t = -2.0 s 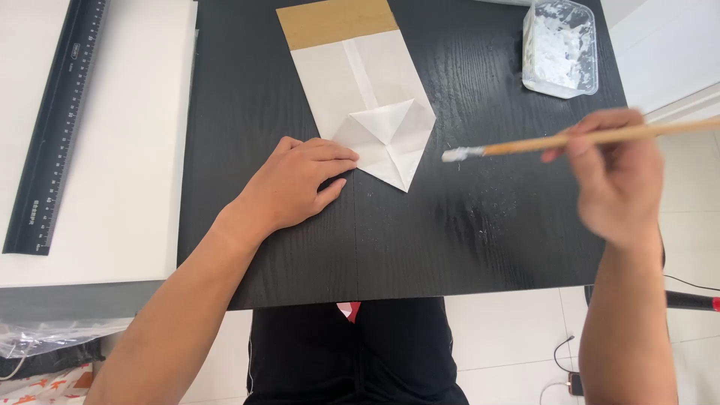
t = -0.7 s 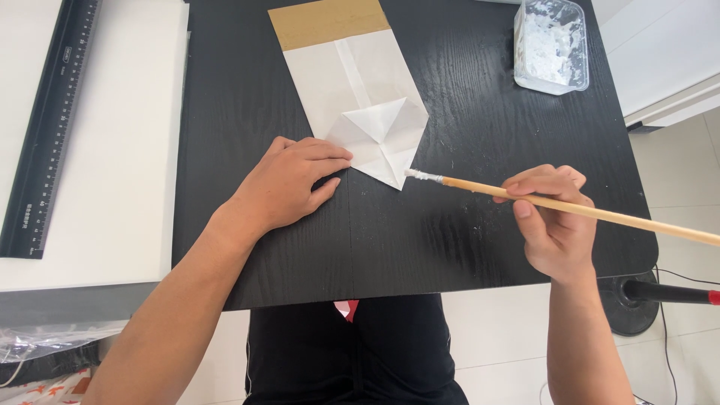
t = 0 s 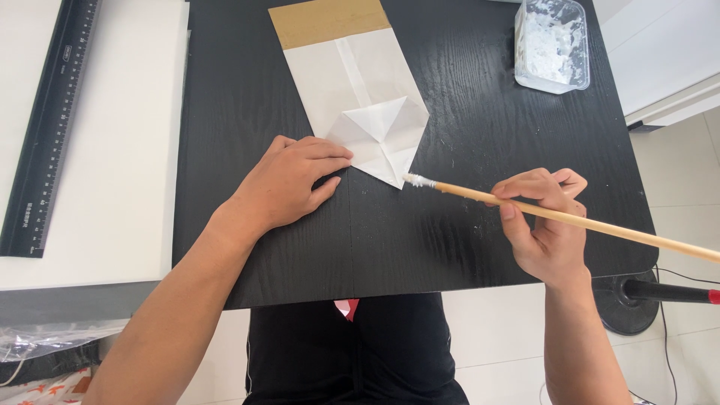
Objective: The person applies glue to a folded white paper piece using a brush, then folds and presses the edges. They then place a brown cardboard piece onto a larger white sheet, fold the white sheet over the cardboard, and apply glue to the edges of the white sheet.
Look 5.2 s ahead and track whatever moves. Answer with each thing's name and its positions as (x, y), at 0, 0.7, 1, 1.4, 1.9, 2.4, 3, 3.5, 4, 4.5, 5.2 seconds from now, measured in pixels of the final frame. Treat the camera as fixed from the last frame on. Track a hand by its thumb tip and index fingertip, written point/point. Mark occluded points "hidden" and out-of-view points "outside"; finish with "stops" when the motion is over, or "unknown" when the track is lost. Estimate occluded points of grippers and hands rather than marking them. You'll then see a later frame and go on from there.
wooden glue brush: (568, 218) (548, 204) (568, 196) (567, 191) (574, 184) (575, 172) (583, 168) (654, 85) (590, 111) stops
white paper bag with brown top band: (350, 87) (351, 88) (350, 87) (350, 87) (349, 86) (350, 87) (348, 87) (349, 90) (355, 94) (359, 95) (345, 113)
left hand: (342, 179)/(351, 165) (342, 179)/(351, 165) (337, 178)/(350, 167) (342, 178)/(351, 166) (341, 179)/(350, 166) (337, 178)/(351, 167) (335, 177)/(349, 167) (335, 177)/(347, 172) (331, 173)/(344, 166) (331, 164)/(338, 160) (337, 180)/(342, 169)
right hand: (501, 196)/(494, 191) (462, 183)/(457, 183) (509, 180)/(505, 187) (493, 179)/(483, 181) (522, 174)/(509, 183) (512, 165)/(500, 174) (505, 145)/(511, 162) (644, 75)/(632, 73) (567, 114)/(597, 78) unknown

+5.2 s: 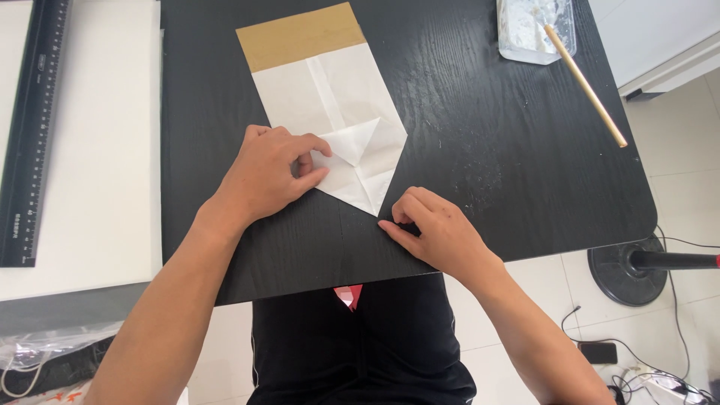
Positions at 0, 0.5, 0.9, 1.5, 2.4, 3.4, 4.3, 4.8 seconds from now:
left hand: (324, 170)/(328, 158) (319, 169)/(325, 161) (320, 171)/(326, 161) (318, 165)/(322, 153) (324, 178)/(352, 192) (322, 177)/(352, 195) (328, 167)/(349, 165) (329, 168)/(350, 164)
right hand: (387, 226)/(401, 224) (376, 221)/(385, 221) (375, 218)/(378, 218) (376, 211)/(378, 209) (366, 227)/(372, 219) (370, 213)/(372, 206) (385, 215)/(395, 208) (379, 200)/(362, 179)

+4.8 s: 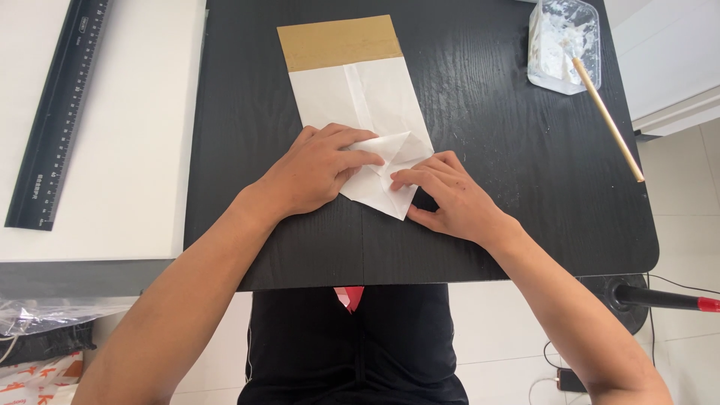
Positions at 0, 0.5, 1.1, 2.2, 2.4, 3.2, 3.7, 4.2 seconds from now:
left hand: (361, 166)/(381, 164) (361, 164)/(380, 165) (360, 164)/(380, 163) (359, 164)/(379, 163) (358, 163)/(382, 152) (355, 156)/(376, 137) (355, 151)/(373, 140) (376, 173)/(382, 161)
right hand: (403, 204)/(390, 181) (397, 207)/(382, 182) (396, 201)/(383, 179) (400, 199)/(400, 198) (400, 191)/(400, 191) (381, 156)/(381, 155) (380, 158)/(379, 155) (377, 155)/(387, 98)

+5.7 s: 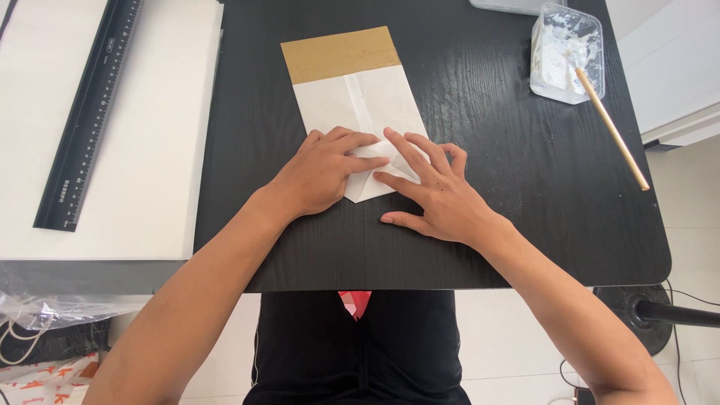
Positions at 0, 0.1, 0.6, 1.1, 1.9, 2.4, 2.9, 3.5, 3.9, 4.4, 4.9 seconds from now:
white paper bag with brown top band: (358, 111) (357, 111) (357, 112) (356, 113) (358, 112) (357, 112) (360, 112) (362, 111) (371, 108) (385, 101) (380, 100)
left hand: (350, 156)/(384, 165) (351, 157)/(384, 165) (352, 157)/(385, 165) (352, 157)/(386, 165) (355, 159)/(380, 167) (356, 160)/(376, 169) (353, 162)/(378, 171) (354, 169)/(374, 189) (352, 172)/(369, 195) (356, 173)/(363, 187) (381, 181)/(403, 176)
right hand: (379, 219)/(377, 179) (378, 218)/(379, 185) (376, 224)/(390, 201) (374, 234)/(384, 217) (393, 202)/(390, 174) (412, 219)/(412, 186) (409, 187)/(405, 172) (385, 155)/(386, 149) (384, 158)/(389, 145) (388, 149)/(395, 134) (384, 146)/(391, 134)

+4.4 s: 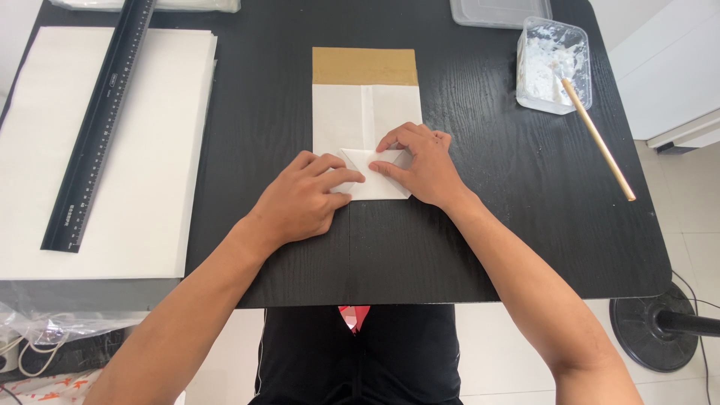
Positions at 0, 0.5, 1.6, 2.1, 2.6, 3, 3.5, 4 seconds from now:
left hand: (339, 192)/(348, 205) (365, 199)/(387, 193) (330, 181)/(354, 183) (327, 179)/(359, 173) (325, 167)/(356, 150) (357, 173)/(359, 156) (363, 177)/(357, 168) (363, 178)/(359, 171)
right hand: (372, 167)/(379, 153) (368, 165)/(375, 153) (370, 166)/(376, 150) (372, 162)/(376, 150) (372, 168)/(374, 145) (372, 170)/(367, 152) (370, 181)/(365, 164) (371, 182)/(370, 169)

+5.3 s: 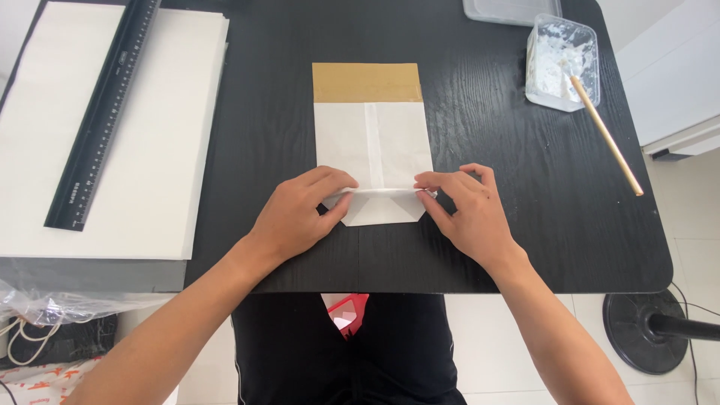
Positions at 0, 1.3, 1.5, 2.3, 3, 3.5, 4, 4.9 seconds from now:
white paper bag with brown top band: (372, 141) (372, 138) (372, 139) (372, 137) (375, 142) (378, 209) (379, 264) (305, 336)
left hand: (349, 197)/(355, 189) (351, 184)/(361, 176) (351, 185)/(360, 175) (353, 191)/(363, 175) (368, 234)/(369, 211) (365, 307)/(367, 299) (363, 368)/(352, 347) (202, 308)/(196, 327)
right hand: (421, 195)/(415, 184) (393, 200)/(387, 188) (394, 200)/(385, 189) (392, 195)/(390, 180) (401, 224)/(399, 211) (421, 353)/(412, 337) (418, 346)/(401, 327) (381, 368)/(377, 362)

